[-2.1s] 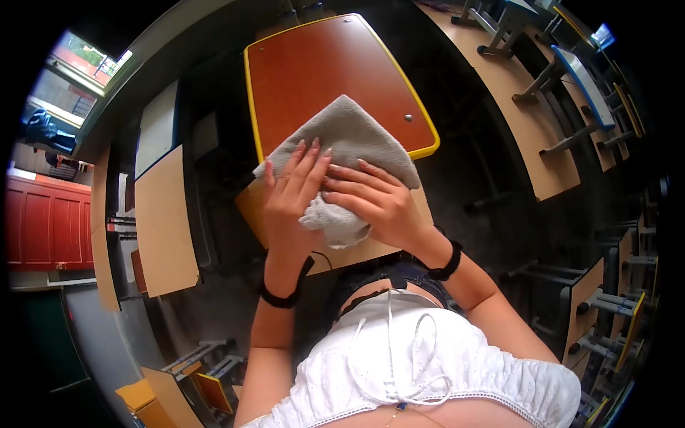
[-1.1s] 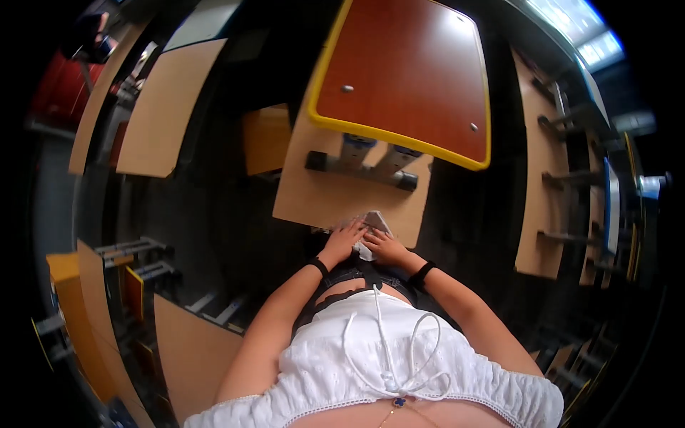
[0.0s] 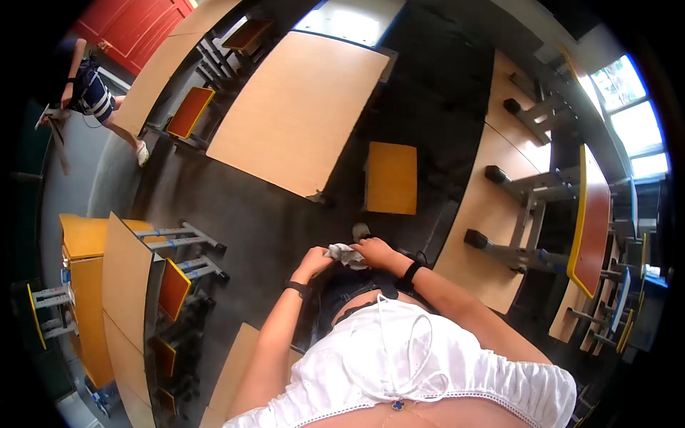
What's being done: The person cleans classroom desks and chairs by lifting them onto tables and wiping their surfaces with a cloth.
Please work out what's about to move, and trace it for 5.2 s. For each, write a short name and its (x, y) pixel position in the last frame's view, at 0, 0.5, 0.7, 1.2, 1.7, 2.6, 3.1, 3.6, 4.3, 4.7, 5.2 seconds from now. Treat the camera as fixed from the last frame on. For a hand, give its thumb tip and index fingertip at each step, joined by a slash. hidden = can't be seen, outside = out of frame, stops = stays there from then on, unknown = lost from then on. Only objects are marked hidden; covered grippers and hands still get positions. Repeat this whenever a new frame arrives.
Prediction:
grey cleaning cloth: (345, 255) (332, 187) (324, 140) (317, 153) (318, 149) (323, 141) (325, 148) (332, 148) (369, 95) (344, 109) (249, 133)
left hand: (334, 259)/(333, 255) (324, 197)/(327, 189) (309, 152)/(315, 138) (305, 172)/(313, 152) (308, 172)/(320, 149) (313, 162)/(325, 140) (318, 172)/(328, 151) (324, 175)/(335, 151) (361, 118)/(371, 98) (328, 135)/(334, 119) (224, 152)/(235, 138)
right hand: (362, 263)/(352, 245) (353, 196)/(346, 187) (346, 157)/(336, 142) (340, 173)/(330, 151) (337, 170)/(330, 144) (336, 164)/(334, 138) (343, 174)/(338, 149) (351, 173)/(344, 152) (357, 129)/(367, 115) (333, 133)/(346, 113) (255, 142)/(256, 144)

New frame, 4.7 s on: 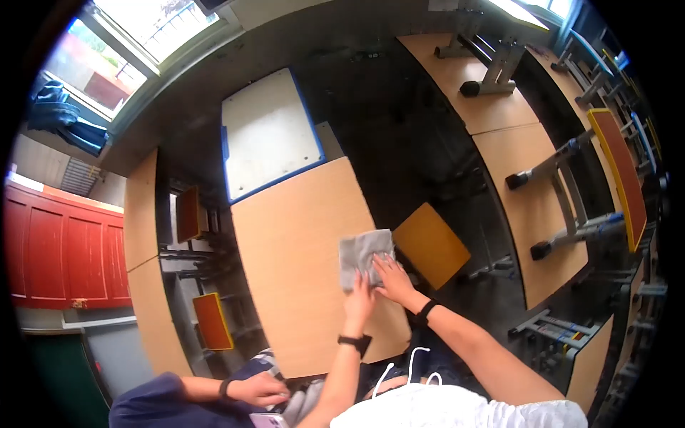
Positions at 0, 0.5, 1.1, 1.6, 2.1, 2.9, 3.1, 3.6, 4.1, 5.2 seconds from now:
grey cleaning cloth: (365, 258) (306, 344) (397, 334) (421, 355) (418, 370) (406, 379) (414, 379) (438, 353) (551, 317) (555, 285)
left hand: (375, 294)/(364, 274) (305, 376)/(301, 359) (365, 334)/(367, 321) (394, 357)/(395, 344) (398, 374)/(397, 347) (395, 377)/(408, 366) (393, 378)/(407, 364) (305, 399)/(303, 383) (410, 322)/(400, 319) (414, 321)/(383, 314)
right hand: (378, 290)/(373, 265) (318, 344)/(319, 344) (409, 337)/(406, 332) (437, 362)/(434, 350) (426, 368)/(427, 360) (413, 385)/(413, 379) (424, 383)/(424, 377) (444, 358)/(444, 351) (555, 315)/(559, 311) (544, 289)/(547, 285)

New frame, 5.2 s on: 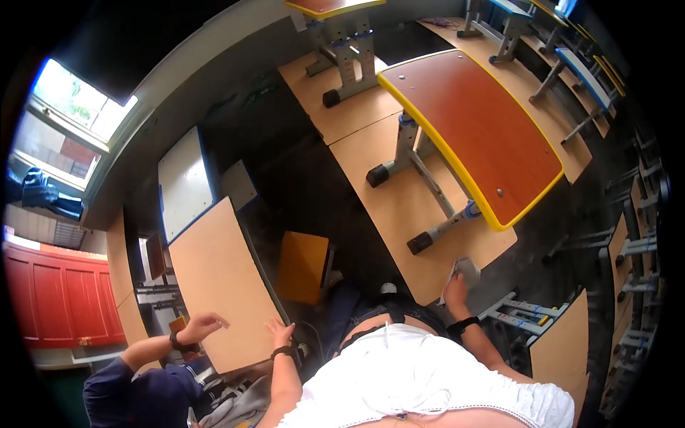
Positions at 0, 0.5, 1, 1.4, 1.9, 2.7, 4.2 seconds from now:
grey cleaning cloth: (463, 275) (374, 252) (300, 233) (290, 189) (273, 151) (215, 154) (175, 161)
left hand: (294, 323)/(271, 318) (290, 317)/(284, 319) (273, 291)/(277, 297) (273, 295)/(277, 300) (304, 276)/(310, 274) (203, 245)/(212, 249) (197, 163)/(199, 177)
right hand: (447, 282)/(453, 276) (365, 268)/(365, 267) (313, 226)/(310, 226) (298, 181)/(298, 181) (280, 150)/(277, 152) (219, 148)/(218, 152) (194, 169)/(189, 180)

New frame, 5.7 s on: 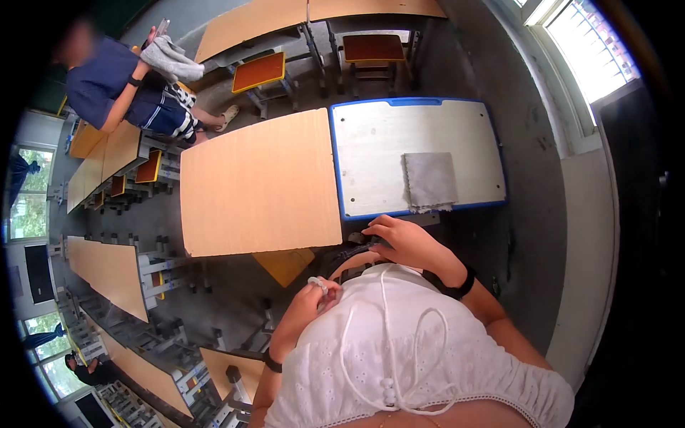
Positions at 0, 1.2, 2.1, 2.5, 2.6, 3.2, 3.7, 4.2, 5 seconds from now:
grey cleaning cloth: (429, 181) (429, 181) (429, 181) (429, 181) (429, 181) (429, 181) (429, 181) (430, 164) (436, 132)
clear bead bracelet: (318, 285) (330, 282) (320, 300) (300, 262) (316, 253) (345, 217) (332, 226) hidden hidden
left hand: (337, 304)/(339, 287) (346, 297)/(349, 291) (328, 314)/(326, 311) (310, 268)/(309, 231) (321, 259)/(321, 218) (351, 217)/(348, 198) (345, 179)/(326, 168) (309, 152)/(292, 143) (309, 151)/(292, 141)
right hand: (376, 249)/(370, 233) (382, 259)/(377, 245) (380, 249)/(378, 241) (366, 263)/(356, 253) (352, 261)/(342, 250) (341, 229)/(346, 218) (345, 238)/(338, 224) (420, 161)/(437, 149) (431, 128)/(443, 116)

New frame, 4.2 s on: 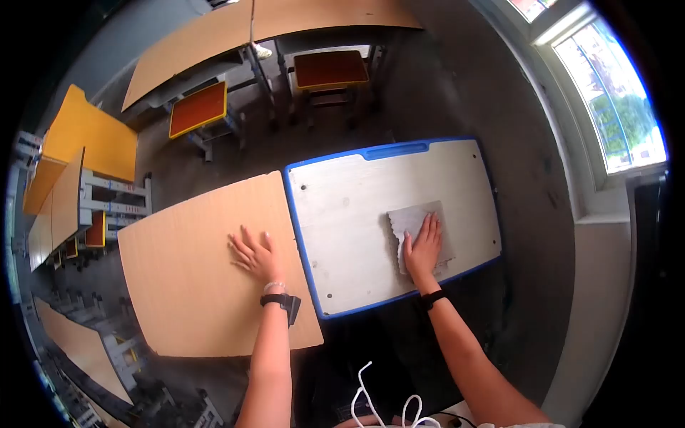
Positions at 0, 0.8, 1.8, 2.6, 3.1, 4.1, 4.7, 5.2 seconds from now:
grey cleaning cloth: (420, 235) (426, 191) (446, 151) (451, 146) (379, 176) (339, 265) (442, 268) (471, 242)
left hand: (265, 237)/(241, 228) (264, 236)/(241, 225) (265, 238)/(242, 227) (264, 237)/(243, 227) (264, 238)/(243, 228) (271, 246)/(247, 231) (311, 306)/(295, 275) (361, 305)/(355, 278)
right hand: (409, 234)/(429, 216) (420, 186)/(434, 168) (445, 141)/(454, 130) (454, 137)/(465, 129) (369, 174)/(381, 152) (327, 286)/(328, 254) (433, 288)/(455, 259) (465, 263)/(480, 227)

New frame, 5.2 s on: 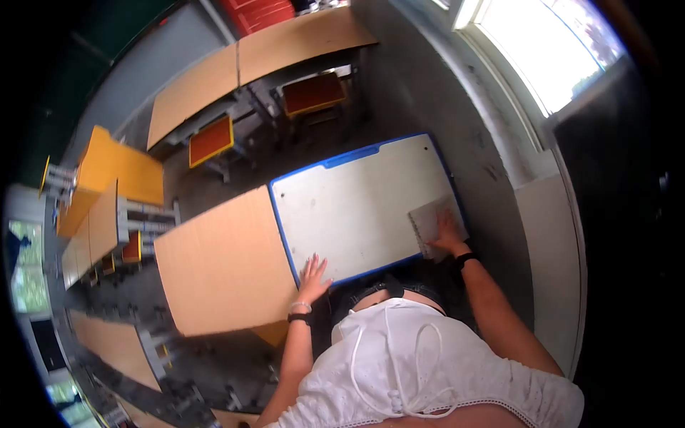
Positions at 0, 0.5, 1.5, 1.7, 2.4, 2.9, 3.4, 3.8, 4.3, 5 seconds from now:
grey cleaning cloth: (437, 226) (390, 232) (416, 239) (403, 245) (343, 263) (261, 299) stops
white stool with blue trim: hidden hidden hidden hidden hidden (376, 271) (376, 271) (373, 263) (379, 280) (369, 297)
left hand: (332, 281)/(325, 260) (358, 278)/(342, 257) (401, 270)/(402, 240) (389, 279)/(386, 249) (329, 292)/(318, 268) (245, 325)/(237, 306) (314, 341)/(323, 332) (305, 330)/(310, 325) (363, 281)/(360, 267) (368, 275)/(363, 266)
right hand: (425, 243)/(438, 210) (393, 257)/(378, 229) (416, 257)/(403, 241) (408, 258)/(389, 249) (334, 289)/(320, 267) (239, 310)/(238, 291) (378, 278)/(375, 277) (383, 273)/(378, 275) (387, 295)/(385, 295) (399, 321)/(393, 312)

